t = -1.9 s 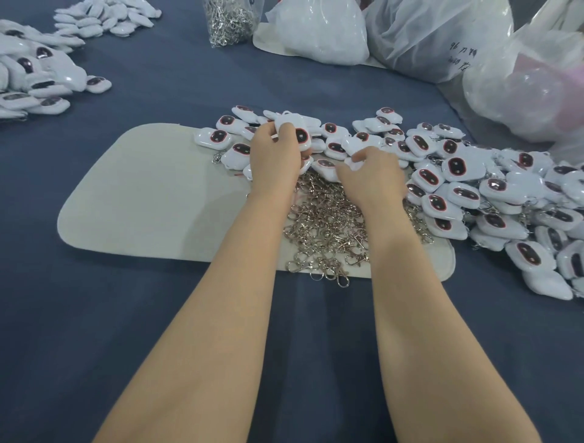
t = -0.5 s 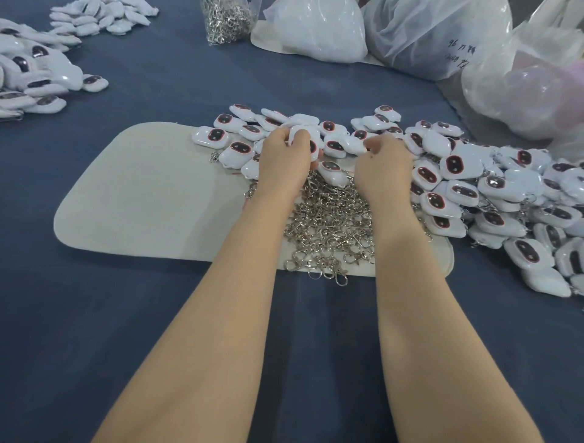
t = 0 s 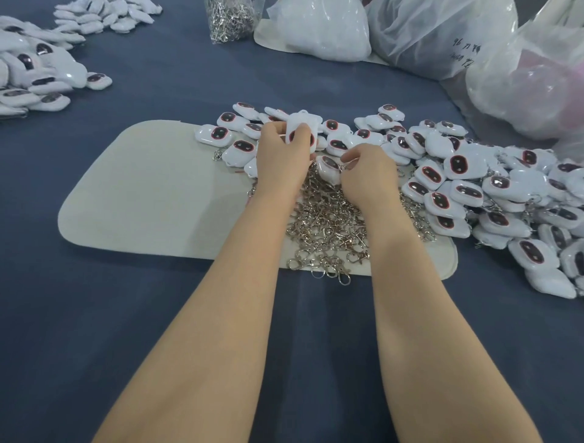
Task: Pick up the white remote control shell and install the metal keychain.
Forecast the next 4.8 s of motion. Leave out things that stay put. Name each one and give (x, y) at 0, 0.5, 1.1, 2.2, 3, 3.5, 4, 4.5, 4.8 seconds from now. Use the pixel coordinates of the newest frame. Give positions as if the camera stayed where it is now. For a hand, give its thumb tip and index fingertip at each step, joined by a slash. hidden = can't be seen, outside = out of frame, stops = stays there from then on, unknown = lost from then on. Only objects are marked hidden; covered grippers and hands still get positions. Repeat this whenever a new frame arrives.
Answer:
white remote control shell: (303, 130) (298, 129) (299, 124) (309, 119) (304, 123) (303, 141) stops
white remote control shell: (329, 169) (324, 168) (332, 157) hidden hidden hidden hidden hidden hidden
metal keychain clasp: hidden hidden hidden hidden (347, 136) (333, 132) (322, 142) stops
left hand: (301, 129)/(296, 126) (293, 132)/(294, 123) (296, 124)/(294, 119) (291, 122)/(305, 125) (312, 136)/(299, 121) (324, 134)/(330, 141) (309, 126)/(314, 138) (315, 129)/(320, 140) (312, 135)/(319, 137)
right hand: (350, 170)/(343, 156) (327, 151)/(332, 153) (327, 138)/(343, 139) (335, 170)/(341, 166) (355, 133)/(356, 115) (341, 133)/(343, 122) (336, 138)/(326, 129) (324, 135)/(327, 130) (324, 137)/(325, 132)

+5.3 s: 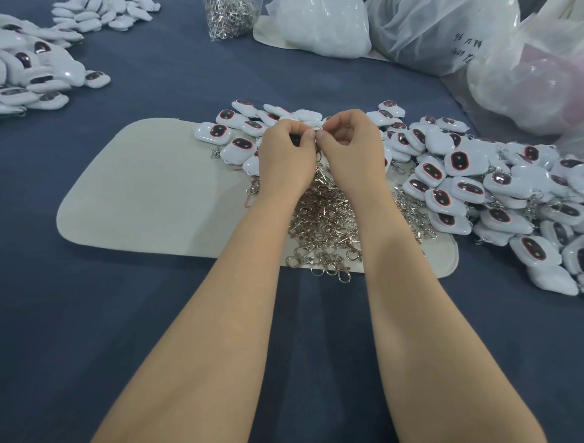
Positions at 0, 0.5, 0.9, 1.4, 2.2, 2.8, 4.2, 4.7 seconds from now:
white remote control shell: (297, 139) (297, 139) (296, 138) (297, 138) (303, 138) (308, 138) (311, 136) (312, 132)
metal keychain clasp: (318, 140) (317, 136) (317, 134) (317, 134) (310, 140) (333, 149) (328, 140) (329, 131)
left hand: (306, 127)/(313, 132) (306, 131)/(314, 133) (306, 133)/(315, 134) (305, 131)/(315, 133) (295, 137)/(305, 142) (314, 136)/(308, 116) (318, 137)/(317, 120) (306, 127)/(311, 124)
right hand: (319, 134)/(324, 128) (321, 137)/(321, 127) (319, 136)/(323, 129) (316, 139)/(321, 134) (313, 145)/(315, 140) (345, 139)/(343, 133) (336, 146)/(330, 140) (335, 123)/(332, 121)

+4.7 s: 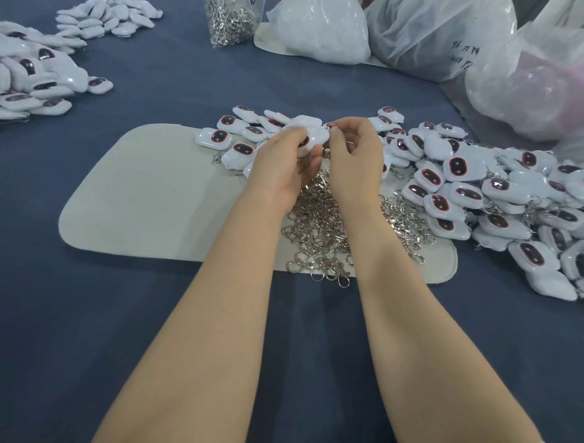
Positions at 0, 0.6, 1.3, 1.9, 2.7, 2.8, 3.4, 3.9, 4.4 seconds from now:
white remote control shell: (312, 138) (310, 140) (300, 129) (306, 132) (309, 133) (309, 133) (301, 131) (300, 130) (305, 135)
left hand: (306, 133)/(311, 131) (302, 135)/(301, 127) (289, 123)/(290, 113) (296, 133)/(301, 130) (301, 129)/(302, 125) (303, 133)/(309, 131) (293, 125)/(294, 110) (289, 123)/(291, 114) (292, 137)/(297, 133)
right hand: (334, 130)/(332, 127) (338, 132)/(332, 129) (323, 141)/(322, 130) (329, 130)/(327, 124) (340, 128)/(334, 126) (340, 129)/(333, 125) (335, 139)/(326, 138) (315, 142)/(314, 133) (329, 129)/(327, 128)

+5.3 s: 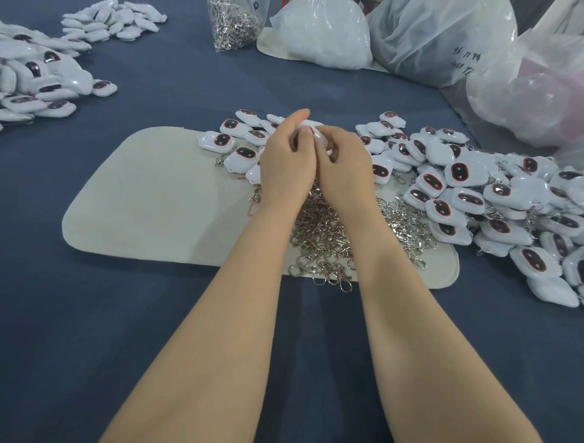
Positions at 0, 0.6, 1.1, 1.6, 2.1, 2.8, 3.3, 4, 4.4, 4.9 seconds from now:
white remote control shell: (381, 170) (368, 169) (359, 169) (317, 132) (305, 134) (288, 141) (306, 149) stops
metal keychain clasp: hidden hidden hidden hidden hidden (326, 170) (341, 140) (337, 137) (325, 153) (322, 145)
left hand: (301, 127)/(306, 107) (304, 138)/(308, 131) (302, 136)/(308, 130) (314, 129)/(316, 125) (304, 133)/(305, 126) (284, 137)/(280, 125) (333, 135)/(334, 143) (326, 142)/(329, 147) (314, 139)/(320, 147) (315, 139)/(320, 143)
right hand: (313, 132)/(308, 133) (382, 150)/(393, 135) (346, 173)/(364, 158) (313, 146)/(333, 105) (343, 140)/(335, 121) (329, 156)/(328, 156) (347, 129)/(349, 130) (349, 138)/(350, 126) (339, 141)/(332, 134) (327, 144)/(321, 136)

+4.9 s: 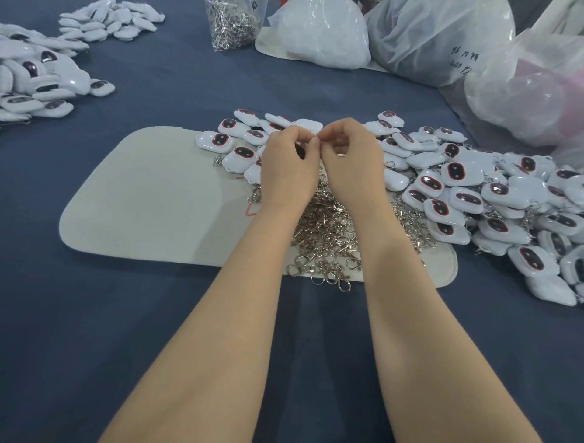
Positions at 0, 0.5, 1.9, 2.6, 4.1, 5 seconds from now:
white remote control shell: (301, 149) (302, 151) (308, 151) (313, 152) (312, 139) (304, 134)
metal keychain clasp: (320, 144) (322, 146) (325, 150) (333, 150) (331, 132) (323, 137)
left hand: (313, 138)/(318, 143) (315, 140)/(319, 146) (313, 145)/(319, 137) (323, 149)/(322, 132) (305, 132)/(307, 126) (295, 132)/(303, 130)
right hand: (325, 144)/(318, 135) (329, 142)/(327, 133) (332, 151)/(333, 143) (341, 154)/(339, 147) (340, 131)/(335, 126) (324, 137)/(322, 131)

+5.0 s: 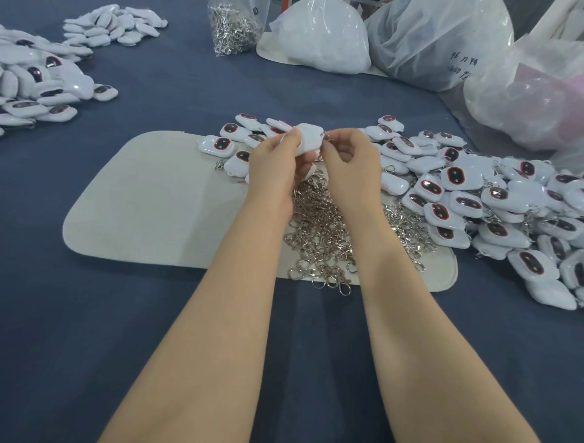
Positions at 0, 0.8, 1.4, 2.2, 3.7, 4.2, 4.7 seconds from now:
metal keychain clasp: (324, 142) (327, 138) (335, 133) (321, 147) (316, 157) hidden hidden
left hand: (296, 137)/(304, 135) (296, 135)/(297, 129) (306, 137)/(310, 134) (296, 129)/(298, 117) (297, 129)/(304, 109) (297, 113)/(287, 105) (288, 121)/(291, 122)
right hand: (325, 142)/(323, 136) (335, 139)/(329, 138) (345, 130)/(338, 127) (324, 153)/(317, 144) (322, 152)/(317, 158) (306, 143)/(316, 156) (381, 157)/(386, 137)

